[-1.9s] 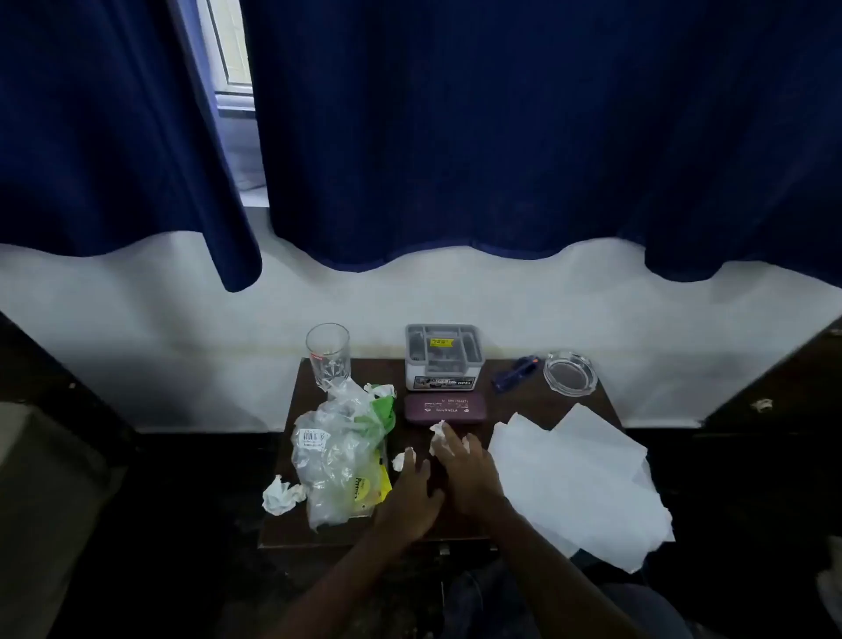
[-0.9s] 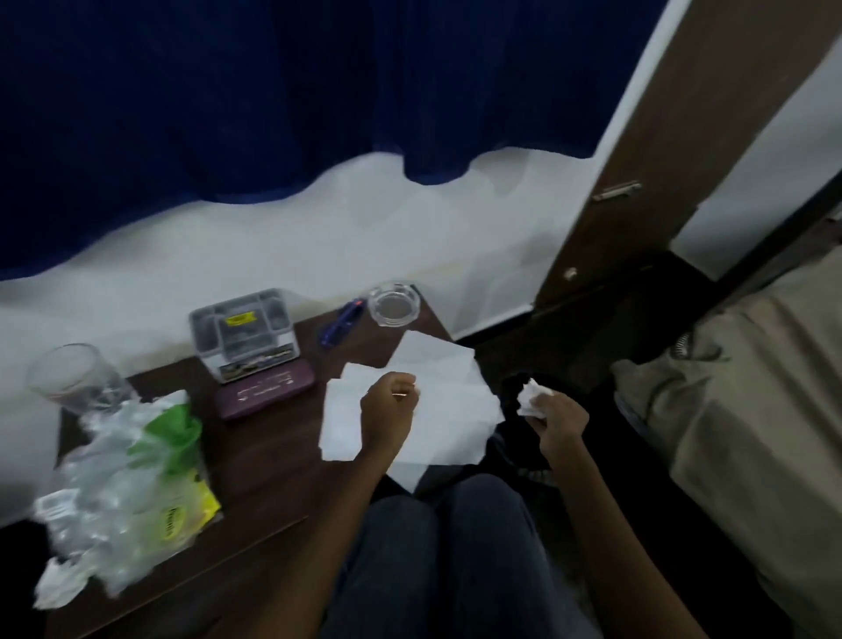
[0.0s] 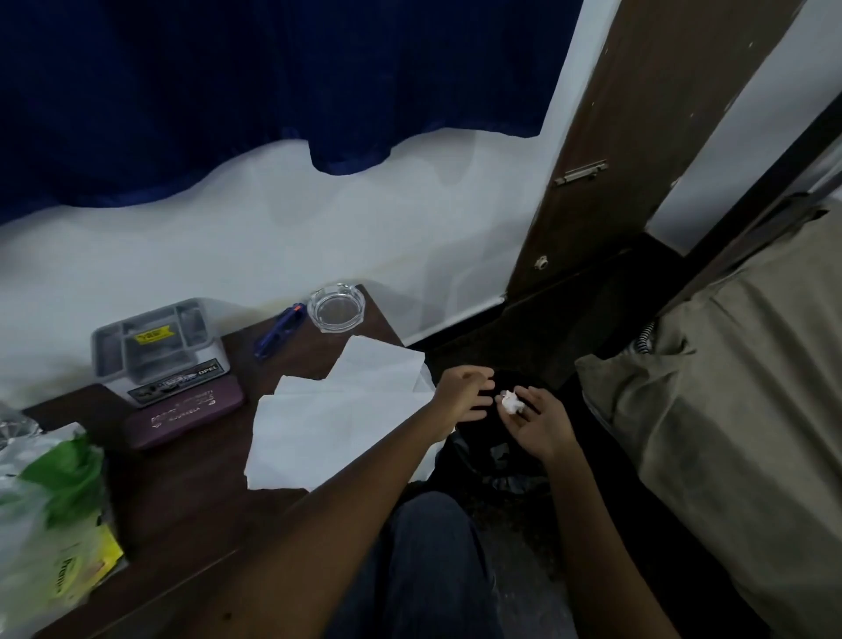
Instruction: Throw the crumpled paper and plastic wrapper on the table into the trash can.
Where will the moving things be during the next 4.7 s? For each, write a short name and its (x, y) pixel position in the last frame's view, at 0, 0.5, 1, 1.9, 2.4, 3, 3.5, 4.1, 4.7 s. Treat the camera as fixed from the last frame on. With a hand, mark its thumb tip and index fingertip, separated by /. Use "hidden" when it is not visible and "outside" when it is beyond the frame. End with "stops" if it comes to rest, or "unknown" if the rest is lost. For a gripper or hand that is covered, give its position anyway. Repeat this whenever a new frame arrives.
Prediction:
small crumpled white paper: (510, 402) (509, 435) hidden hidden hidden hidden hidden hidden hidden
crumpled white paper: outside outside outside outside (101, 552) (288, 433) (519, 405) hidden hidden
left hand: (483, 376)/(492, 376) (423, 370)/(438, 370) (240, 413)/(275, 407) outside outside (278, 423)/(281, 420) (384, 404)/(400, 404) (344, 422)/(359, 419) (44, 480)/(68, 449)
right hand: (524, 391)/(510, 390) (539, 406)/(540, 409) (370, 411)/(368, 410) (129, 553)/(112, 562) (93, 545)/(67, 552) (295, 431)/(288, 414) (529, 395)/(527, 399) (480, 387)/(473, 385) (261, 422)/(249, 418)

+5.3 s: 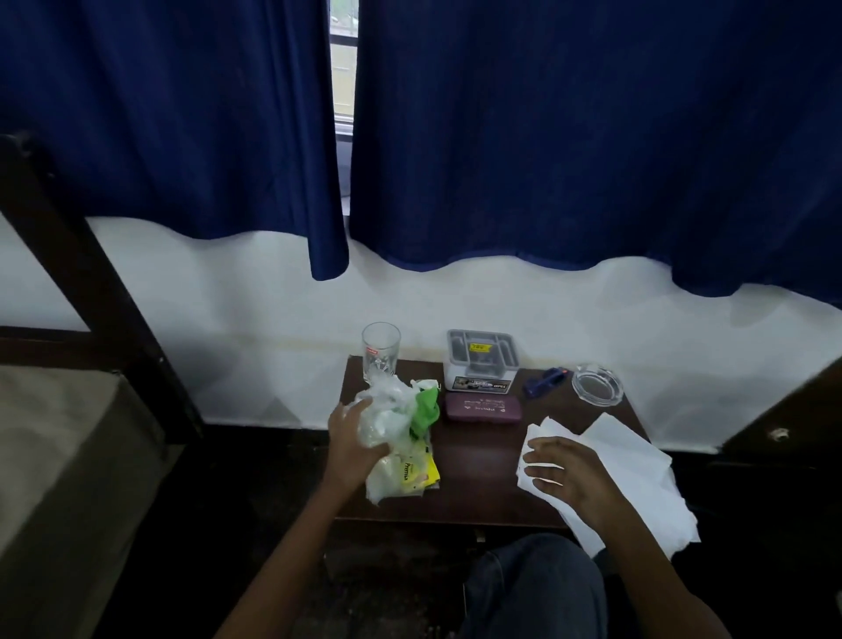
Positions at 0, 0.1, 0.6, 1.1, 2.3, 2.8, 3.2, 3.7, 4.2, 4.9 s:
crumpled clear plastic bag: (384, 419) (371, 407) (371, 378) (501, 386) (729, 580) (710, 575) (697, 572) stops
crumpled green and white wrapper: (424, 408) (424, 408) (424, 408) (424, 408) (424, 408) (424, 408) (424, 408) (415, 406) (468, 390) (643, 441)
left hand: (398, 450)/(373, 404) (381, 439)/(361, 394) (371, 388)/(354, 355) (505, 399)/(499, 375) (644, 450)/(654, 446) (560, 409)/(572, 402) (427, 405)/(427, 403) (409, 421)/(399, 408) (449, 397)/(449, 391) (595, 439)/(601, 435)
right hand: (537, 448)/(526, 446) (540, 451)/(529, 449) (512, 448)/(501, 439) (543, 424)/(546, 390) (805, 574)/(791, 566) (669, 449)/(671, 443) (547, 430)/(539, 425) (518, 447)/(510, 445) (516, 426)/(510, 415) (651, 453)/(652, 445)

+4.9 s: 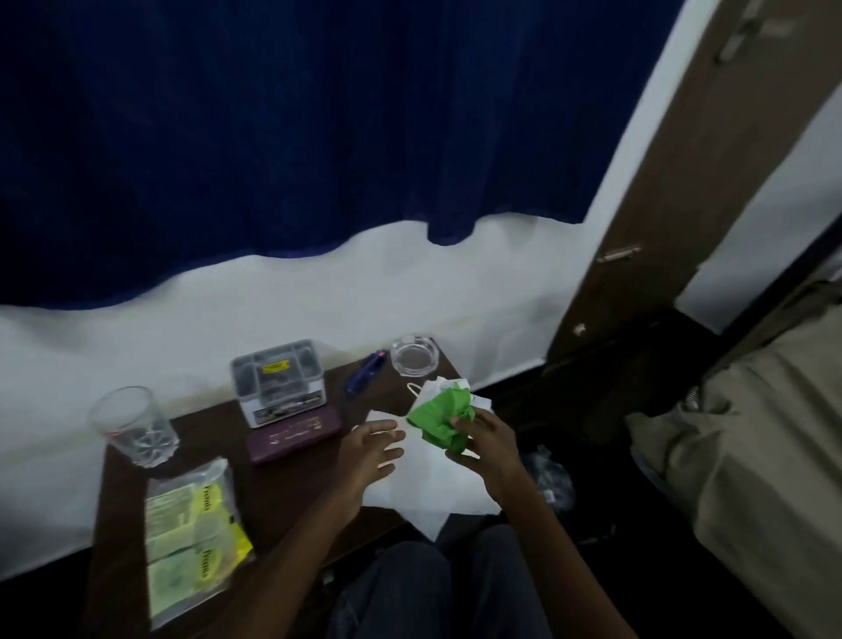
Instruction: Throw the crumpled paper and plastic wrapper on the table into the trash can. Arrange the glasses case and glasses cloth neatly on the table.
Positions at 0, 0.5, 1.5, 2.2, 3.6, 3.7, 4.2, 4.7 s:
crumpled green and white wrapper: (442, 412) (572, 457) hidden (549, 505) stops
yellow sachet: (239, 544) (239, 544) (239, 544) (239, 544) (276, 486) (285, 482) (392, 435) (564, 440)
flat clear plastic packaging with yellow labels: (192, 540) (192, 540) (192, 540) (194, 528) (162, 526) (172, 530) (202, 548) (202, 548)
left hand: (396, 432)/(400, 426) (442, 435)/(451, 431) (356, 432)/(369, 425) (220, 568)/(190, 537) (135, 577)/(136, 558) (154, 579)/(137, 551) (322, 491)/(323, 474) (484, 450)/(500, 442)
right hand: (450, 422)/(451, 412) (574, 450)/(586, 453) (467, 413)/(464, 409) (326, 474)/(311, 479) (285, 507)/(291, 495) (299, 494)/(303, 480) (423, 438)/(416, 426) (588, 457)/(594, 455)

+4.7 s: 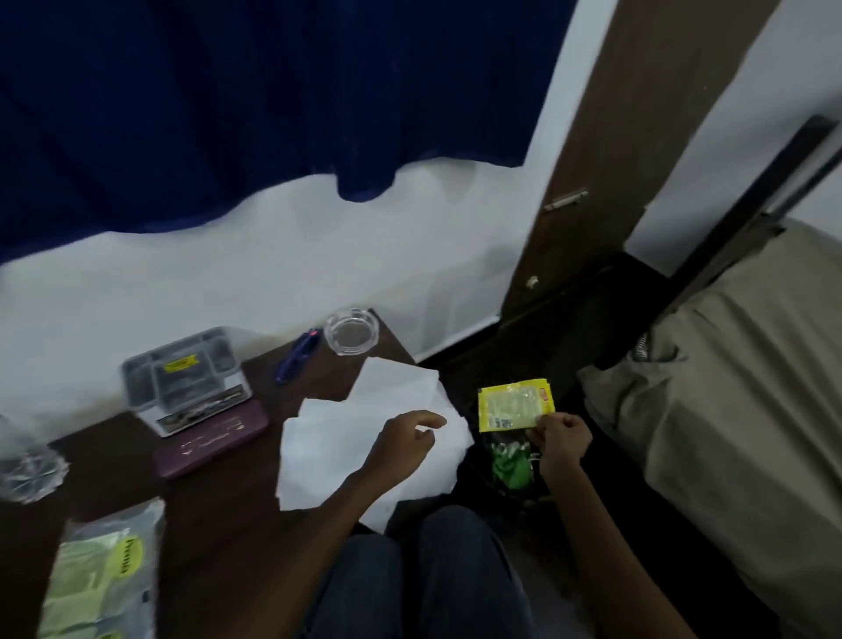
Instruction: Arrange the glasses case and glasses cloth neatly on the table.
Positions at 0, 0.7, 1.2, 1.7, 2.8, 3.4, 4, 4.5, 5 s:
yellow sachet: (516, 404) (522, 437) (525, 458) (525, 458) (525, 458) (525, 458) hidden hidden hidden
flat clear plastic packaging with yellow labels: (103, 577) (103, 577) (103, 577) (122, 586) (239, 486) (532, 422) (514, 442) (508, 460) (508, 460)
left hand: (427, 432)/(444, 421) (409, 437)/(429, 436) (215, 502)/(231, 490) (76, 630)/(34, 600) (195, 503)/(196, 490) (396, 397)/(410, 392) (390, 398)/(410, 391) (360, 412)/(379, 402) (200, 463)/(192, 424)
right hand: (539, 422)/(544, 420) (506, 434)/(503, 433) (370, 463)/(363, 463) (260, 522)/(251, 527) (280, 475)/(267, 464) (557, 424)/(549, 427) (490, 466)/(496, 460) (508, 417)/(501, 419) (404, 395)/(393, 389)

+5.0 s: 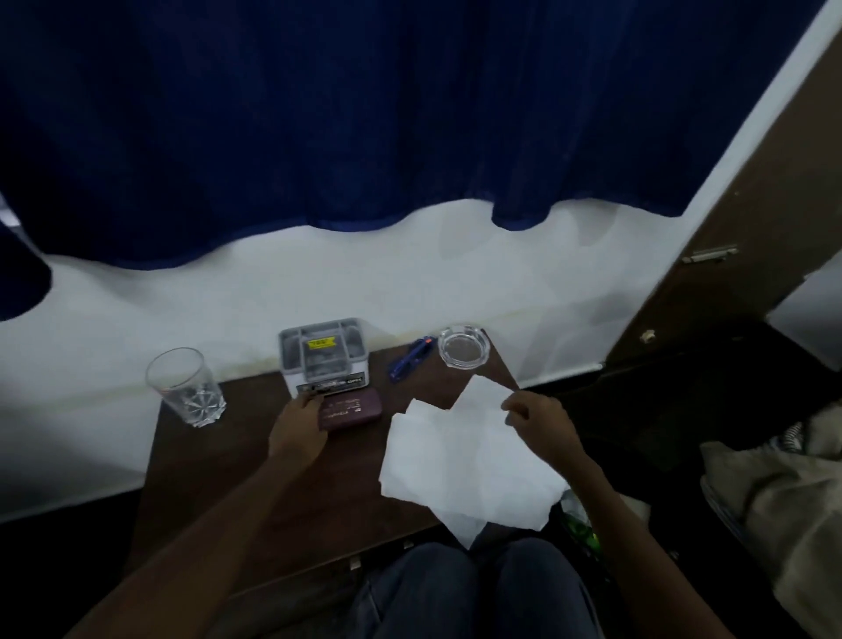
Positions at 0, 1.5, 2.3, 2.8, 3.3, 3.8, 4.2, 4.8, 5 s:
purple glasses case: (345, 410) (335, 543) (333, 539) (305, 552) (295, 562) (290, 506) (294, 506) stops
left hand: (322, 431)/(320, 395) (310, 544)/(318, 532) (311, 548)/(317, 509) (248, 544)/(256, 553) (229, 534)/(248, 564) (246, 550)/(246, 511) (249, 546)/(243, 510) (283, 450)/(292, 428) (289, 444)/(305, 427)
right hand: (514, 418)/(502, 409) (322, 536)/(326, 533) (336, 535)/(331, 529) (328, 557)/(334, 533) (323, 595)/(320, 540) (320, 520)/(340, 487) (334, 505)/(344, 491) (403, 378)/(396, 352) (399, 374)/(401, 365)

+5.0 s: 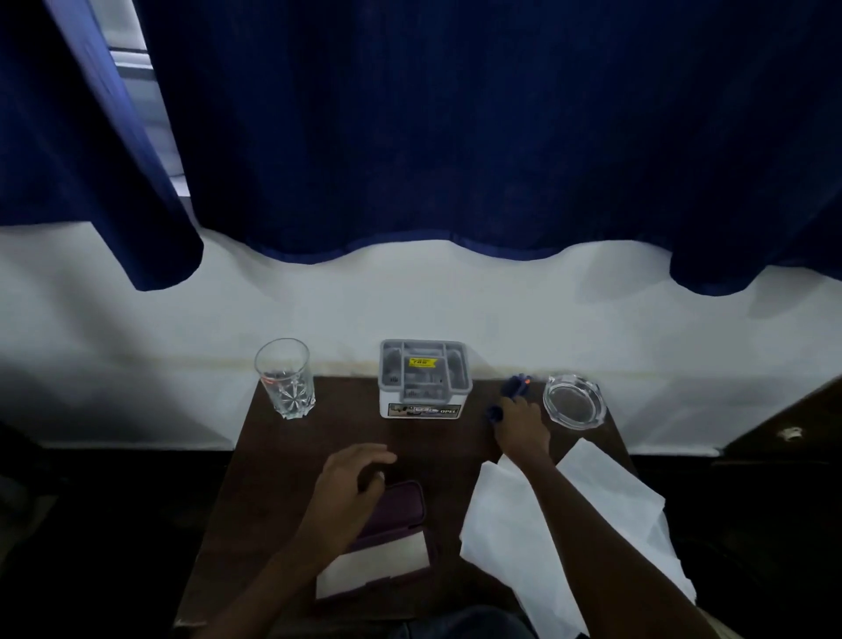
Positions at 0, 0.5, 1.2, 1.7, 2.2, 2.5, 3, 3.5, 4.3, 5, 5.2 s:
purple glasses case: (378, 539) (378, 539) (378, 539) (378, 539) (378, 539) (373, 532) (373, 532) (374, 544) (376, 552) (377, 547) (398, 500)
blue folded sunglasses: (509, 395) (481, 422) (351, 539) (373, 559) (374, 566) (371, 561) (373, 559) (373, 559) hidden hidden hidden
left hand: (380, 475)/(398, 459) (424, 471)/(437, 469) (335, 560)/(330, 517) (352, 629)/(342, 577) (350, 579)/(341, 524) (337, 566)/(319, 508) (306, 542)/(311, 507) (308, 518)/(317, 519) (329, 560)/(316, 551) (327, 559)/(316, 550) (341, 505)/(341, 501)
right hand: (498, 416)/(499, 405) (467, 466)/(469, 429) (422, 520)/(416, 508) (424, 551)/(417, 561) (421, 567)/(411, 585) (428, 572)/(419, 561) (428, 573)/(424, 554) (444, 565)/(433, 552) (431, 560)/(437, 551) (430, 553)/(431, 558) (444, 511)/(445, 513)

